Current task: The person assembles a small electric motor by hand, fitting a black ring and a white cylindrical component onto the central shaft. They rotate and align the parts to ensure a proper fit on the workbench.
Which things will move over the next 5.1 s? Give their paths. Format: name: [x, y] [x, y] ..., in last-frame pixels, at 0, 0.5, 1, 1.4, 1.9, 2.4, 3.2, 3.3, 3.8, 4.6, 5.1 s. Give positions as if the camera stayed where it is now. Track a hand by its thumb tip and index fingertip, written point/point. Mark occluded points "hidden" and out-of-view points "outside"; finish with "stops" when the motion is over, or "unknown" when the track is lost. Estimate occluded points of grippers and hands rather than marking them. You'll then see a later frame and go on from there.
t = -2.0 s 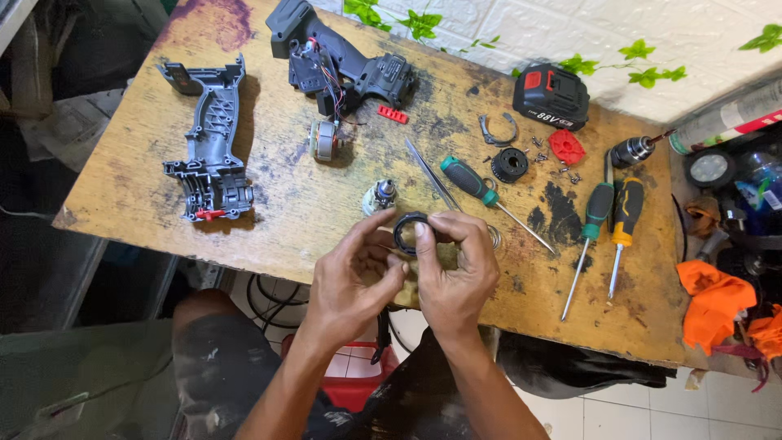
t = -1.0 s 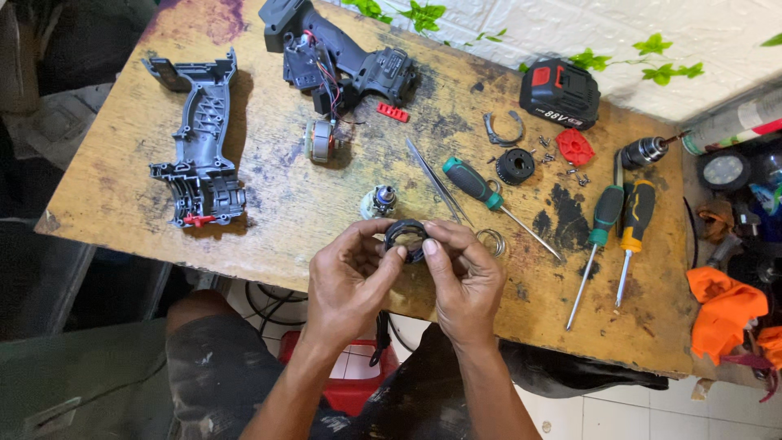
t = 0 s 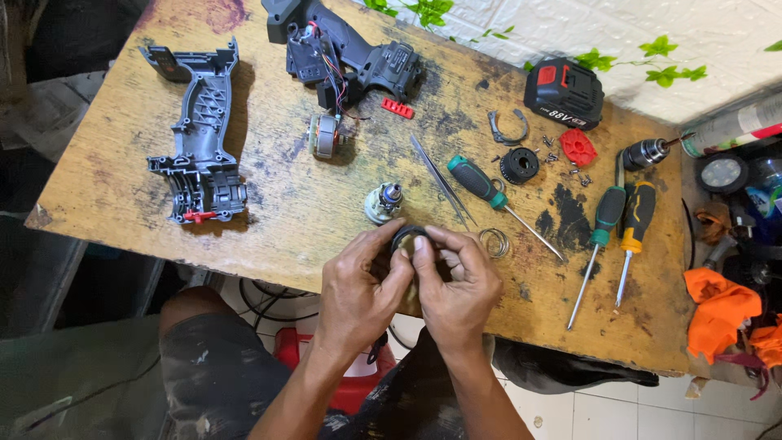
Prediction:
black plastic collar ring: [411, 242] [407, 240] [409, 240] [409, 238] [408, 238] [413, 242] [425, 241] [423, 240] [420, 243] [427, 246] [423, 241]
left hand: [399, 248]/[405, 218] [396, 246]/[406, 216] [395, 245]/[408, 217] [395, 240]/[407, 216] [395, 243]/[410, 214] [404, 246]/[401, 237] [415, 256]/[411, 215] [417, 248]/[412, 218] [411, 244]/[415, 219] [422, 280]/[413, 222] [416, 271]/[409, 219]
right hand: [421, 238]/[429, 227] [417, 236]/[424, 229] [410, 236]/[416, 222] [413, 233]/[419, 226] [412, 233]/[418, 230] [421, 236]/[422, 221] [435, 234]/[445, 233] [434, 236]/[446, 238] [426, 238]/[428, 224] [438, 233]/[448, 225] [454, 228]/[443, 230]

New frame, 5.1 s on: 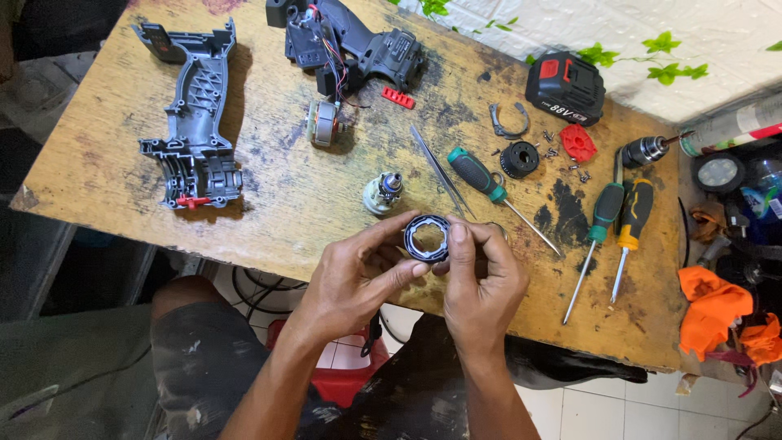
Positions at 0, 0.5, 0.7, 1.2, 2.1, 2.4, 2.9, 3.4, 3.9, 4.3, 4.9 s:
black plastic collar ring: [428, 238] [428, 238] [428, 237] [430, 238] [431, 238] [429, 235] [428, 237] [428, 239] [426, 243] [414, 240] [402, 238]
thin dark metal washer ring: [428, 238] [428, 238] [428, 237] [429, 237] [431, 238] [429, 235] [428, 237] [428, 239] [424, 242] [419, 241] [411, 239]
left hand: [420, 269]/[414, 216] [421, 268]/[413, 218] [422, 268]/[414, 220] [424, 263]/[417, 220] [427, 267]/[414, 216] [423, 266]/[412, 209] [424, 266]/[416, 224] [424, 271]/[415, 244] [433, 271]/[413, 210] [425, 265]/[400, 219] [406, 266]/[391, 211]
right hand: [460, 227]/[448, 228] [421, 238]/[433, 216] [427, 231]/[429, 225] [429, 224]/[440, 219] [429, 225]/[439, 226] [428, 228]/[441, 232] [427, 231]/[452, 233] [426, 229]/[451, 229] [421, 230]/[444, 229] [403, 247]/[414, 235] [403, 264]/[410, 241]

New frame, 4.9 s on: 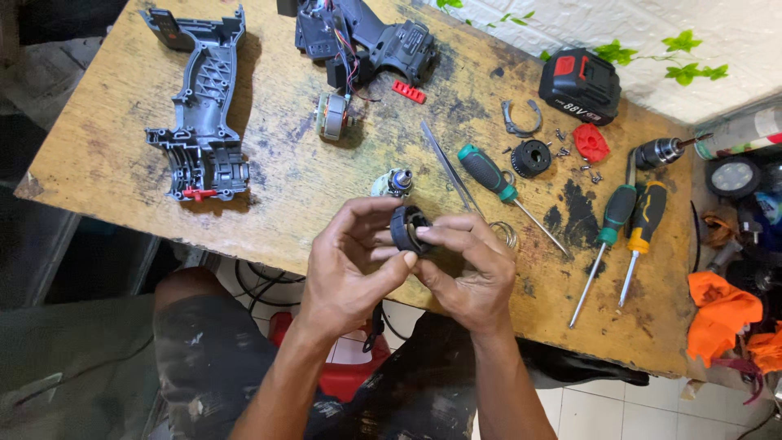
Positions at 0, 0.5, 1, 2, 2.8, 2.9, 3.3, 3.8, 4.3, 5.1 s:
black plastic collar ring: [409, 231] [412, 233] [428, 223] [436, 229] [440, 227] [441, 230] [443, 235] [442, 232] [442, 222] [442, 222]
thin dark metal washer ring: [419, 232] [440, 246] [463, 234] [470, 236] [485, 233] stops
left hand: [413, 259]/[399, 203] [419, 260]/[401, 208] [410, 246]/[413, 200] [415, 248]/[437, 202] [420, 251]/[422, 203] [423, 254]/[426, 211] [421, 254]/[427, 220] [422, 253]/[426, 213] [426, 249]/[425, 196] [428, 248]/[425, 199]
right hand: [410, 258]/[418, 234] [411, 258]/[436, 244] [452, 245]/[462, 234] [444, 256]/[467, 241] [470, 242]/[477, 227] [469, 241]/[477, 228] [464, 239]/[477, 229] [468, 238]/[477, 227] [473, 237]/[476, 224] [476, 237]/[477, 228]

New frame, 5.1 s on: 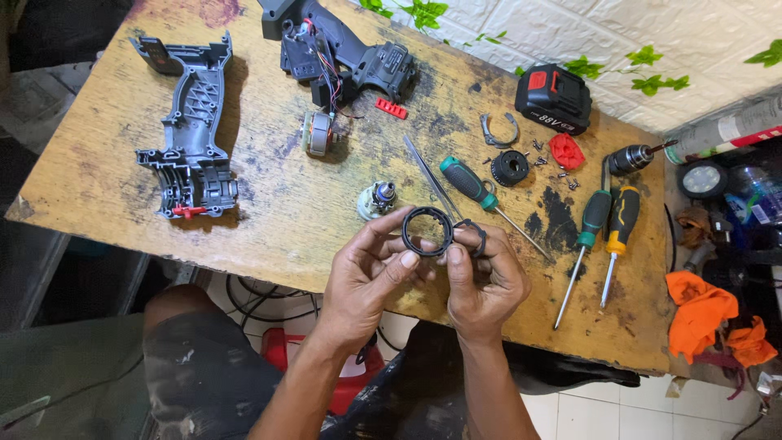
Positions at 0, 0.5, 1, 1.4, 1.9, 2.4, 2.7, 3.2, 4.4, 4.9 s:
black plastic collar ring: [426, 231] [425, 229] [427, 230] [438, 239] [436, 246] [335, 194] [302, 175] [317, 181] [298, 179] [301, 176]
thin dark metal washer ring: [468, 238] [466, 239] [467, 239] [476, 233] [465, 238] [425, 227] [424, 225] [415, 228] stops
left hand: [414, 256]/[410, 209] [407, 251]/[411, 211] [405, 251]/[417, 216] [442, 280]/[420, 226] [446, 279]/[414, 233] [347, 228]/[310, 184] [309, 203]/[282, 166] [315, 211]/[299, 169] [297, 209]/[280, 170] [299, 205]/[282, 166]
right hand: [459, 244]/[460, 235] [457, 244]/[459, 233] [452, 244]/[458, 235] [479, 244]/[468, 236] [478, 237]/[461, 236] [428, 226]/[426, 215] [434, 222]/[428, 206] [426, 222]/[421, 208] [364, 228]/[397, 156] [373, 221]/[395, 162]

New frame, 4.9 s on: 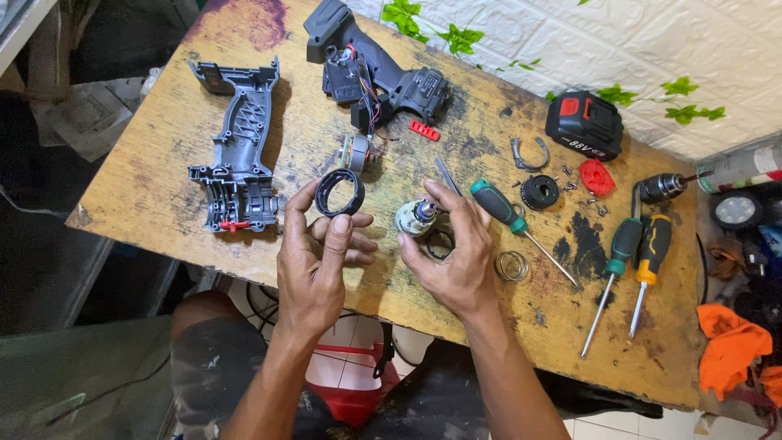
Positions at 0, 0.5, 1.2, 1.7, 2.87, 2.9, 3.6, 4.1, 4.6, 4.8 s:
black plastic collar ring: [340, 193] [378, 211] [429, 220] [435, 205] [431, 208] stops
white cylindrical gearbox with shaft: [415, 218] [418, 219] [428, 219] [436, 209] stops
left hand: [338, 221]/[321, 182] [376, 241]/[353, 188] [417, 244]/[417, 184] [415, 226]/[431, 160] [404, 216]/[429, 172] [404, 216]/[429, 172] [405, 214]/[428, 177] [403, 215]/[426, 181] [420, 238]/[415, 188] [413, 229]/[411, 194]
right hand: [404, 238]/[429, 183] [408, 244]/[430, 180] [429, 251]/[452, 205] [432, 232]/[461, 204] [423, 231]/[455, 220] [423, 231]/[456, 218] [430, 231]/[459, 222] [428, 231]/[456, 217] [425, 241]/[441, 191] [435, 239]/[443, 183]

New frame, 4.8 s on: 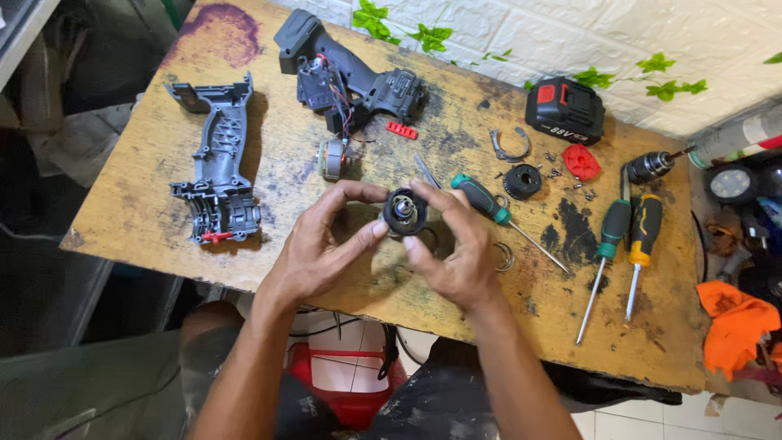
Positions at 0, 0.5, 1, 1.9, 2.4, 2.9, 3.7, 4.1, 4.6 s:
black plastic collar ring: [404, 213] [399, 220] [397, 215] [398, 215] [392, 225] [392, 225] [397, 227] [398, 225] [398, 213]
white cylindrical gearbox with shaft: [403, 211] [399, 219] [398, 215] [399, 214] [393, 226] [394, 227] [398, 232] [399, 230] [400, 207]
left hand: [386, 231]/[383, 197] [388, 238]/[388, 189] [387, 241]/[386, 197] [390, 242]/[392, 166] [382, 246]/[397, 177] [381, 247]/[395, 186] [381, 250]/[397, 188] [383, 248]/[397, 189] [402, 239]/[398, 178]
right hand: [408, 240]/[414, 184] [412, 236]/[393, 186] [411, 234]/[398, 188] [396, 239]/[398, 184] [393, 246]/[394, 197] [393, 244]/[393, 198] [397, 246]/[401, 206] [397, 246]/[403, 207] [408, 230]/[422, 182]

